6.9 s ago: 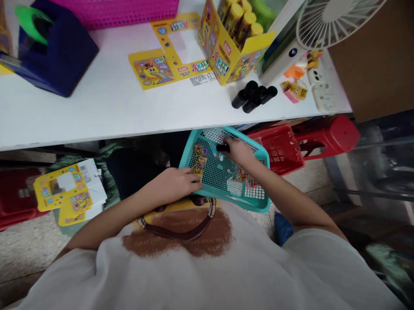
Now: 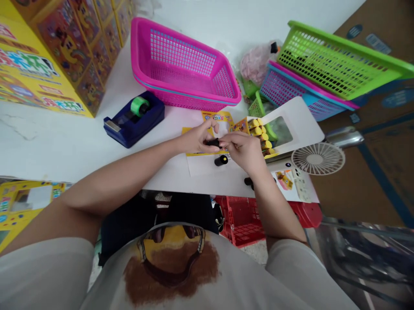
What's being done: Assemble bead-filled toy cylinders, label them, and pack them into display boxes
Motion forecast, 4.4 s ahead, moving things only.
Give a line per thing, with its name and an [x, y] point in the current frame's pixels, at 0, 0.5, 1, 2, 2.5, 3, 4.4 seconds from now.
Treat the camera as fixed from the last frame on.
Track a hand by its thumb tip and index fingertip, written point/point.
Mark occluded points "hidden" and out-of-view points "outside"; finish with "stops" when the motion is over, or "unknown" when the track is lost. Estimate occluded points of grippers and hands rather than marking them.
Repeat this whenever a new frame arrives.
black toy cylinder with pink bead: [213, 142] [212, 154] [211, 158] [213, 148] [213, 149] [215, 145] [211, 150]
left hand: [222, 154]/[215, 134] [217, 172]/[217, 145] [213, 169]/[211, 164] [222, 163]/[218, 137] [224, 164]/[223, 142] [224, 160]/[225, 135] [214, 160]/[214, 152]
right hand: [226, 140]/[217, 145] [219, 157]/[220, 159] [223, 159]/[221, 162] [218, 151]/[209, 143] [218, 153]/[223, 161] [236, 134]/[235, 143] [221, 156]/[214, 154]

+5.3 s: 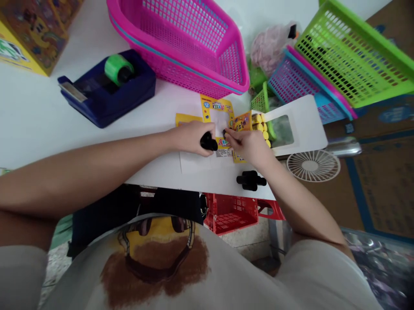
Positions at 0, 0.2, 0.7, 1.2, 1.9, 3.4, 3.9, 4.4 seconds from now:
black toy cylinder with pink bead: [206, 140] [204, 132] [206, 123] [207, 128] [207, 134] [203, 133] [201, 140] [201, 140]
black toy cylinder with yellow bead: [213, 145] [213, 133] [212, 120] [212, 121] [212, 128] [218, 128] [211, 132] [211, 131]
black toy cylinder: [226, 133] [227, 133] [219, 126] [218, 133] [216, 139] [214, 138] [210, 143] [212, 142]
large green plastic basket: [359, 56] [359, 56] [359, 56] [359, 56] [359, 56] [359, 56] [345, 51] [333, 47]
left hand: [209, 152]/[212, 141] [211, 142]/[217, 132] [214, 137]/[219, 119] [218, 145]/[217, 121] [212, 150]/[218, 137] [212, 147]/[217, 126] [203, 152]/[216, 131] [204, 151]/[217, 131]
right hand: [227, 137]/[222, 138] [226, 133]/[221, 129] [216, 129]/[223, 127] [227, 134]/[222, 133] [223, 140]/[217, 142] outside unknown

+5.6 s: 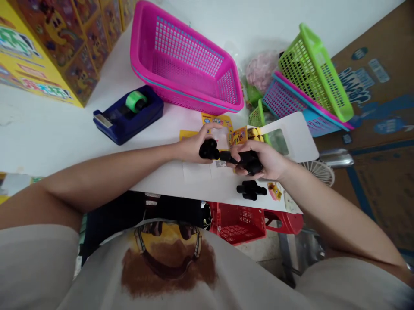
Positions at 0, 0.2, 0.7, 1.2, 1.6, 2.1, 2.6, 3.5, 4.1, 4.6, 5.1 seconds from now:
black toy cylinder with pink bead: [206, 151] [206, 152] [206, 149] [207, 150] [208, 151] [209, 149] [208, 143] [209, 141] [203, 140] [203, 135] [202, 159]
black toy cylinder: [214, 154] [214, 156] [217, 152] [216, 153] [216, 153] hidden hidden hidden [213, 143] [215, 137] [209, 153]
bunch of black tubes: [246, 161] [243, 161] [242, 156] [231, 144] [226, 138] [222, 143] [221, 144] [224, 143] [266, 110] hidden hidden
right hand: [237, 152]/[239, 157] [237, 152]/[239, 156] [231, 148]/[225, 147] [221, 148]/[217, 141] [219, 143]/[214, 135] [211, 148]/[208, 132] [209, 150]/[206, 141] [210, 148]/[207, 137] [246, 105]/[243, 98] [264, 115]/[259, 106] [212, 165]/[206, 153]

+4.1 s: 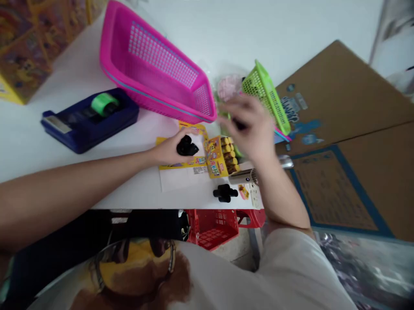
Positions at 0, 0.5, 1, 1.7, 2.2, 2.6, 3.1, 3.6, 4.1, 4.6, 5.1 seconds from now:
black toy cylinder with pink bead: [184, 147] [184, 142] [183, 166] [163, 183] [150, 195] [148, 199] [136, 201] [108, 205] [119, 187] [128, 176] [128, 176]
black toy cylinder with yellow bead: hidden hidden hidden [171, 178] [170, 182] [170, 182] [170, 182] [170, 182] [170, 182] [170, 182] [152, 204]
black toy cylinder: [193, 150] [195, 145] [189, 160] [181, 183] stops
left hand: [197, 160]/[197, 135] [194, 155]/[196, 140] [194, 176]/[190, 158] [173, 187]/[175, 166] [160, 198]/[157, 181] [155, 201]/[151, 192] [140, 202]/[142, 189] [118, 207]/[103, 178] [120, 191]/[122, 177] [174, 194]/[171, 169] [155, 207]/[157, 193]
right hand: [223, 118]/[220, 111] [237, 127]/[233, 119] [193, 172]/[187, 160] [191, 162]/[187, 160] [164, 203]/[159, 204] [148, 201]/[147, 201] [140, 202]/[138, 195] [108, 201]/[109, 193] [124, 201]/[123, 182] [190, 152]/[187, 150] [167, 203]/[159, 204]

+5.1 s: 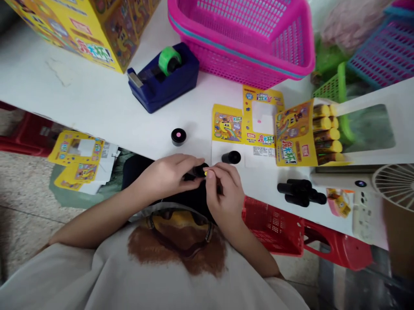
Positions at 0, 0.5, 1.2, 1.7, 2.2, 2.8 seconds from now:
black toy cylinder with yellow bead: [197, 172] [189, 173] [188, 172] [193, 149] [193, 142] [193, 142]
left hand: [199, 176]/[203, 163] [194, 176]/[197, 164] [194, 178]/[195, 164] [190, 159]/[192, 145] [230, 171]/[236, 144] [227, 166]/[231, 137]
right hand: [211, 174]/[202, 172] [200, 171]/[199, 164] [194, 166]/[195, 159] [243, 140]/[237, 139] unknown

